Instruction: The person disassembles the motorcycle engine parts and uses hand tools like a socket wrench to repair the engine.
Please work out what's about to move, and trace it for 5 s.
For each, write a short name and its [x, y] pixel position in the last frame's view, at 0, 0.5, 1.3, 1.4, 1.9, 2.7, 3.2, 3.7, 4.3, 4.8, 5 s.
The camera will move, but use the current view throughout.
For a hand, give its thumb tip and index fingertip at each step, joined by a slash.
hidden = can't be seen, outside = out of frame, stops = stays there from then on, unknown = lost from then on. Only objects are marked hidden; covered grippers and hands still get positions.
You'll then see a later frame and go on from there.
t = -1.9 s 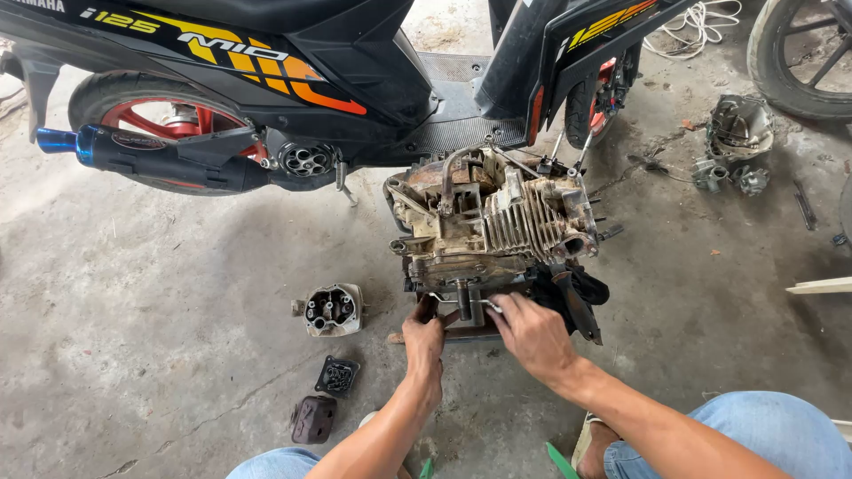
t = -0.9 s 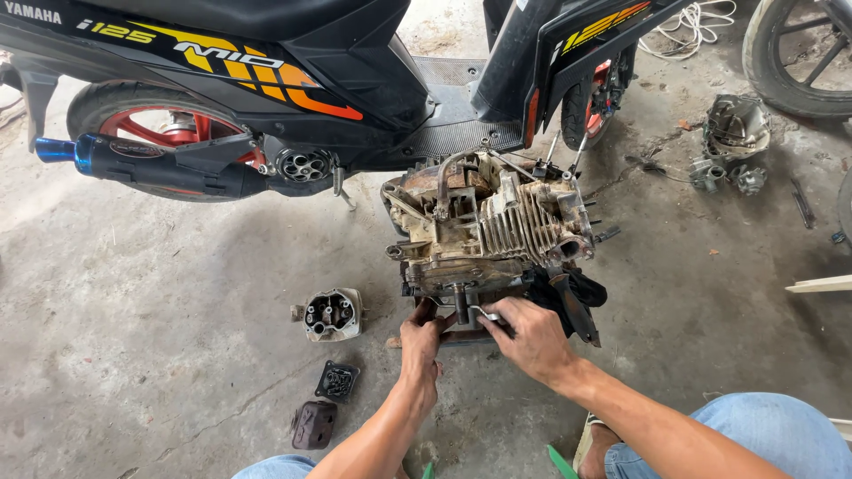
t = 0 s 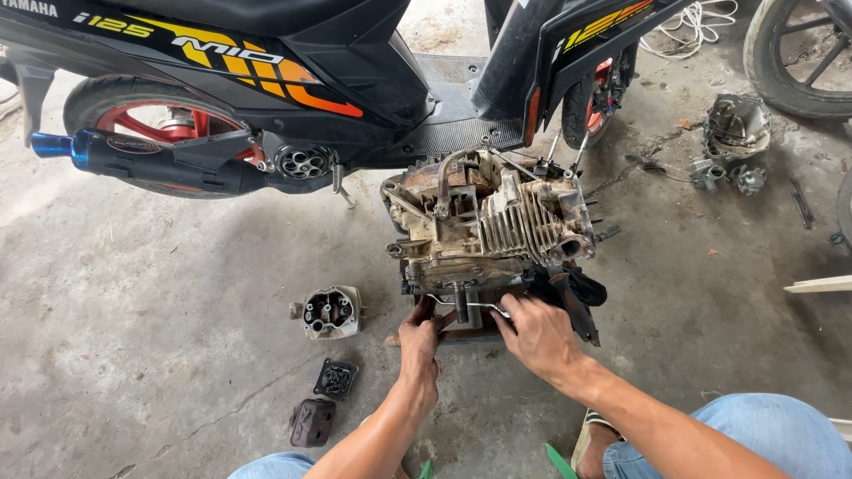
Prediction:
left hand: [435, 306]/[431, 295] [438, 325]/[433, 296] [433, 325]/[441, 302] [443, 317]/[439, 298] [451, 319]/[436, 294] [438, 315]/[427, 295] [438, 320]/[429, 293] [427, 325]/[431, 298] [433, 313]/[438, 302] [442, 310]/[441, 300] [444, 317]/[433, 296]
right hand: [499, 313]/[508, 308] [518, 321]/[521, 316] [492, 334]/[499, 320] [488, 329]/[494, 320] [489, 320]/[494, 314] [504, 313]/[508, 306] [516, 316]/[517, 301] [516, 320]/[519, 311] [500, 329]/[505, 321] [485, 341]/[488, 326] [497, 329]/[494, 316]

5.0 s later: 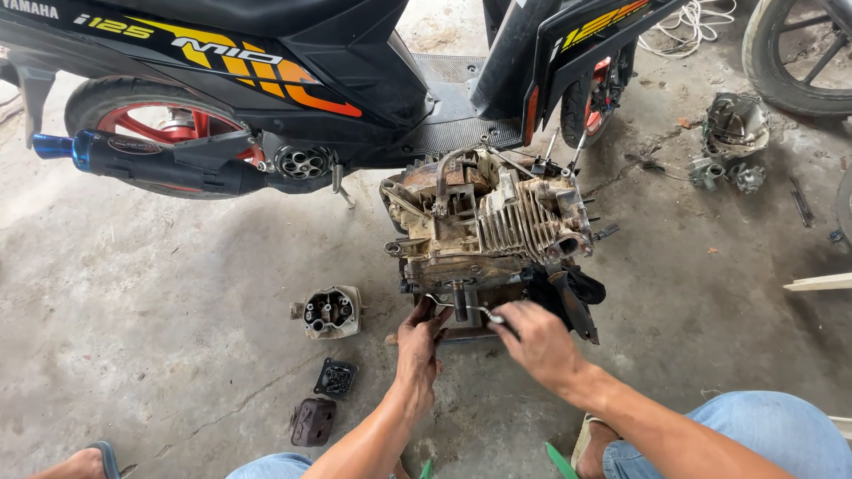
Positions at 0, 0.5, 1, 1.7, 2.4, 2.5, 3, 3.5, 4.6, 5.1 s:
right hand: [496, 327]/[493, 314] [510, 321]/[517, 308] [517, 319]/[517, 310] [520, 329]/[516, 320] [498, 317]/[503, 309] [492, 326]/[489, 310] [523, 318]/[525, 310] [530, 318]/[535, 327] [518, 344]/[516, 340] [503, 320]/[504, 311]

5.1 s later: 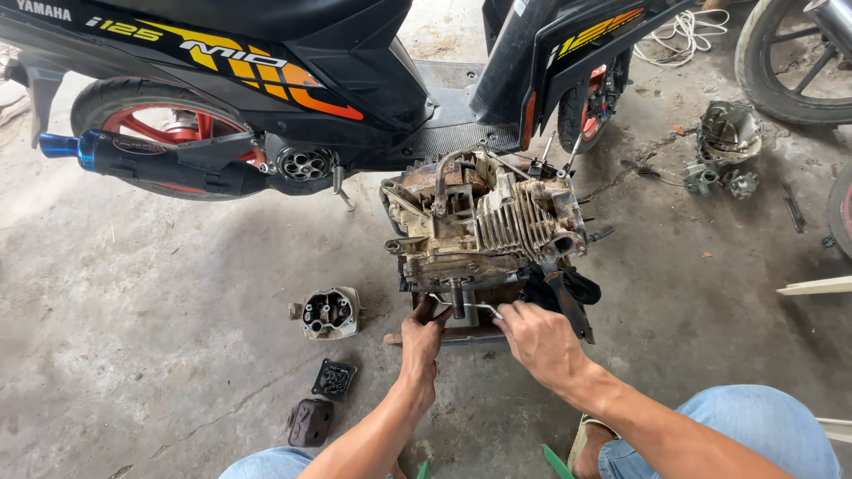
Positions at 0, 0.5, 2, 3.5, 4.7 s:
right hand: [504, 320]/[505, 312] [506, 305]/[509, 291] [523, 330]/[524, 331] [492, 319]/[491, 306] [484, 329]/[480, 312]

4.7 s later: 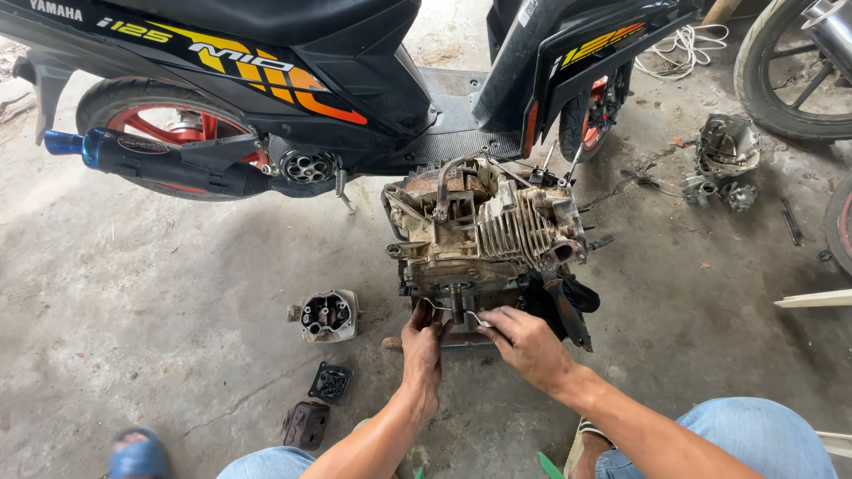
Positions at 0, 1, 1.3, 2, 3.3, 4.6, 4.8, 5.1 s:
left hand: [439, 322]/[436, 297] [434, 317]/[404, 293] [437, 311]/[405, 294] [437, 302]/[431, 305] [442, 316]/[445, 307] [441, 320]/[453, 322] stops
right hand: [484, 334]/[480, 317] [486, 324]/[488, 318] [488, 323]/[487, 320] [485, 321]/[483, 310] [498, 325]/[500, 325] [476, 316]/[497, 325] [483, 313]/[497, 317] [483, 313]/[502, 319]

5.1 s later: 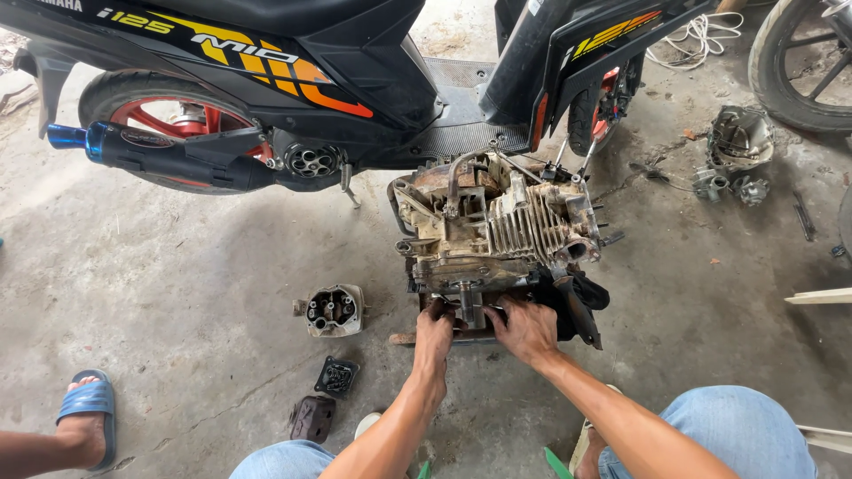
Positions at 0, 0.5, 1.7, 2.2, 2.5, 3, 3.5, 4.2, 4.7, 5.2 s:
silver offset ring wrench: [477, 307] [479, 313] [476, 305] [475, 301] [476, 300] [475, 303] [474, 303] [487, 332] [533, 295] [523, 298]
left hand: [448, 318]/[460, 314] [448, 308]/[451, 307] [446, 314]/[450, 297] [445, 317]/[452, 293] [445, 312]/[455, 301] [448, 315]/[454, 300] [449, 318]/[456, 301] [456, 323]/[447, 318] [511, 314]/[507, 299] [511, 309]/[503, 290]
right hand: [487, 308]/[506, 314] [489, 319]/[495, 312] [496, 315]/[495, 321] [494, 310]/[499, 320] [495, 307]/[499, 319] [490, 304]/[501, 326] [486, 304]/[497, 311] [519, 341]/[525, 345] [560, 307]/[556, 312] [552, 313]/[549, 313]

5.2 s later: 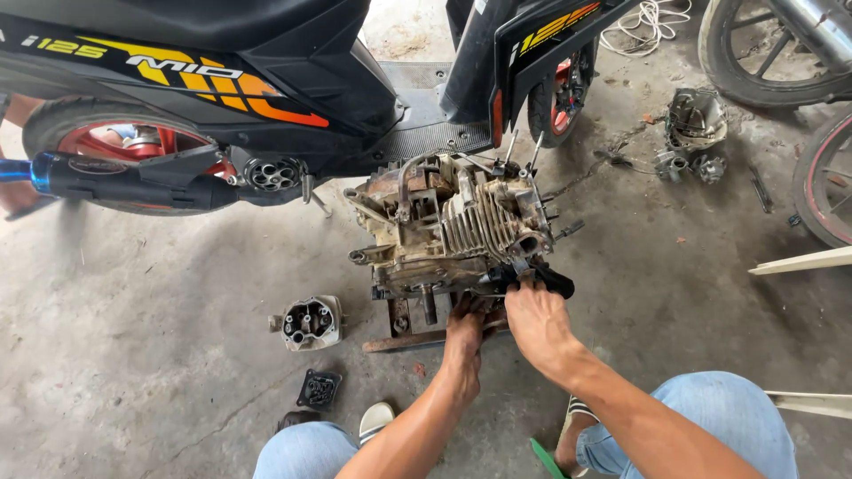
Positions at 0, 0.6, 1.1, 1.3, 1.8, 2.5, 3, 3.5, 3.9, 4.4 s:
silver offset ring wrench: [495, 295] [503, 298] [508, 297] [509, 295] [504, 300] [498, 299] [499, 297] [502, 297] [511, 325] [509, 338]
left hand: [481, 308]/[474, 289] [498, 311]/[497, 299] [489, 320]/[495, 303] [484, 320]/[486, 300] [482, 315]/[490, 306] [478, 320]/[486, 300] [482, 312]/[489, 296] [480, 318]/[490, 300] [476, 321]/[494, 324] [459, 308]/[459, 313]
right hand: [524, 308]/[521, 308] [524, 304]/[526, 298] [532, 298]/[536, 296] [533, 297]/[535, 292] [526, 303]/[526, 298] [520, 311]/[520, 311] [524, 307]/[523, 303] [524, 300]/[528, 298] [532, 332]/[527, 322] [532, 299]/[549, 290]

